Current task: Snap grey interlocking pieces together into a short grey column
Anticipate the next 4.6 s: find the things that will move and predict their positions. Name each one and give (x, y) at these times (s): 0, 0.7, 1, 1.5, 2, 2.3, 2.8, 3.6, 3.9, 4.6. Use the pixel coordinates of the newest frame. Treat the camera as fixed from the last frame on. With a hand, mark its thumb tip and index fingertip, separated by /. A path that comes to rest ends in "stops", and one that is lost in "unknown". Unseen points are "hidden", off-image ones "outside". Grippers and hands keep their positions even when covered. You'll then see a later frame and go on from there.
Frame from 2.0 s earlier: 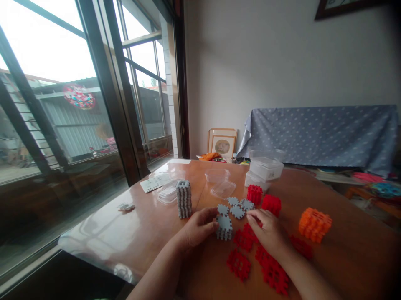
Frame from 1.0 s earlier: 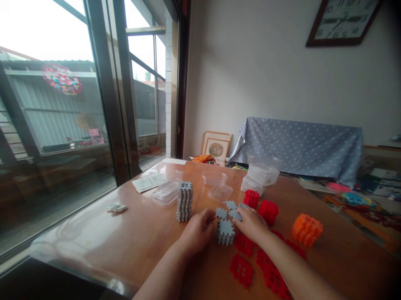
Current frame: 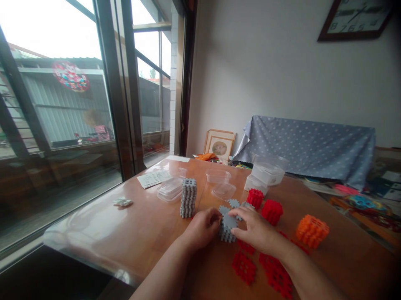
grey toothed square piece: (238, 213) (238, 213) (238, 213) (240, 214) (230, 219) (229, 222) stops
grey toothed square piece: (224, 210) (224, 210) (224, 210) (224, 210) (224, 210) (224, 210) (224, 210) (226, 210) (227, 210) (232, 204)
right hand: (235, 230)/(229, 217) (242, 215)/(243, 214) (239, 217)/(242, 215) (240, 217)/(242, 215) (236, 226)/(232, 216) (236, 230)/(231, 217) (230, 214)/(230, 210) unknown

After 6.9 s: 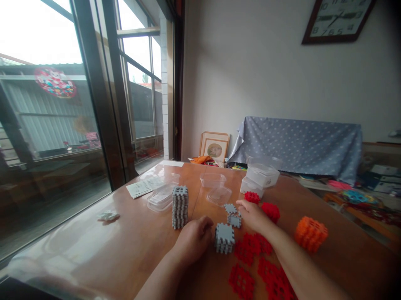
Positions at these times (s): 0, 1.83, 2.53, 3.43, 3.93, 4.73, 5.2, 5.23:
grey toothed square piece: (234, 220) (248, 212) (251, 208) (248, 216) (228, 226) (228, 232) stops
left hand: (207, 231)/(214, 230) (244, 227)/(241, 223) (256, 202)/(256, 203) (245, 226)/(254, 211) (226, 238)/(226, 219) (233, 257)/(231, 227) (231, 252)/(228, 231) (231, 252)/(229, 231)
right hand: (241, 209)/(234, 204) (256, 220)/(253, 224) (255, 221)/(255, 204) (252, 229)/(251, 207) (249, 227)/(248, 206) (251, 243)/(250, 250) (249, 243)/(247, 248) (250, 243)/(247, 248)

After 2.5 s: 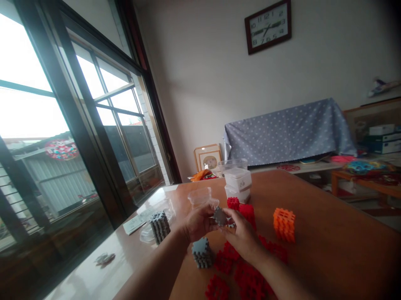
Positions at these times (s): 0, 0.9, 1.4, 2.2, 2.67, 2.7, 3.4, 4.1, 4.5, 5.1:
grey toothed square piece: (219, 217) (216, 226) (199, 240) (202, 246) (203, 246) (203, 246) (199, 243) stops
grey toothed square piece: hidden hidden (224, 224) (224, 224) (224, 224) (224, 224) (224, 224) (227, 224) (229, 224) (208, 222)
left hand: (216, 211)/(220, 211) (210, 236)/(217, 219) (195, 253)/(197, 234) (205, 271)/(206, 240) (206, 266)/(205, 245) (206, 266)/(205, 245) (210, 225)/(209, 218) unknown
right hand: (223, 228)/(222, 212) (223, 237)/(218, 216) (223, 236)/(221, 215) (221, 252)/(220, 259) (220, 252)/(218, 258) (220, 252)/(218, 258) (230, 231)/(230, 237) (243, 208)/(241, 205) (243, 208)/(241, 206) (238, 213)/(236, 211)

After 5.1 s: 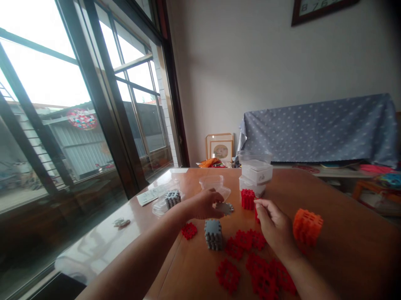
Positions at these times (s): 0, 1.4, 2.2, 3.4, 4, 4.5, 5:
grey toothed square piece: (225, 208) (212, 225) (212, 225) hidden hidden hidden hidden
grey toothed square piece: (228, 208) (228, 208) (230, 206) (212, 219) (213, 224) stops
left hand: (222, 217)/(223, 206) (222, 208)/(222, 201) (232, 216)/(229, 205) (210, 227)/(214, 217) (200, 236)/(199, 227) (209, 254)/(202, 238) (209, 252)/(204, 246)
right hand: (259, 206)/(255, 203) (265, 202)/(262, 200) (255, 207)/(250, 205) (249, 212)/(246, 210) (241, 217)/(238, 216) (227, 243)/(229, 230) (222, 255)/(217, 231)

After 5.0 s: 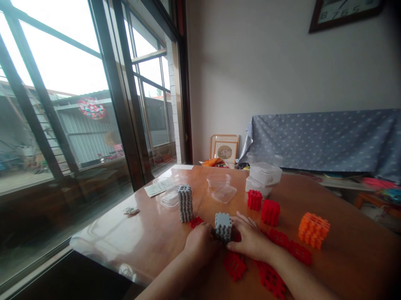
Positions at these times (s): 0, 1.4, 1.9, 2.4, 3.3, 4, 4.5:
short stack of grey pieces: (223, 227) (221, 208) (219, 204) stops
grey toothed square piece: (223, 219) (221, 202) (219, 198) stops
left hand: (218, 244)/(213, 238) (219, 216)/(216, 217) (216, 210)/(215, 213) (215, 216)/(213, 214) (218, 234)/(222, 231) (245, 210)/(246, 211) (246, 215)/(247, 215)

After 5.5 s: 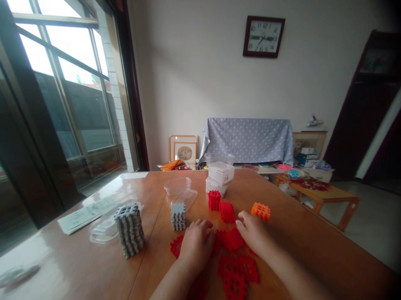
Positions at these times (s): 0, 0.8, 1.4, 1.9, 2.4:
red interlocking piece: hidden hidden hidden (241, 207) (214, 221)
left hand: (212, 231)/(214, 230) (213, 230)/(214, 232) (210, 232)/(213, 233) (209, 226)/(210, 225) (208, 217)/(206, 217)
right hand: (239, 220)/(238, 222) (234, 218)/(236, 219) (239, 216)/(241, 219) (245, 213)/(246, 218) (224, 226)/(217, 222)

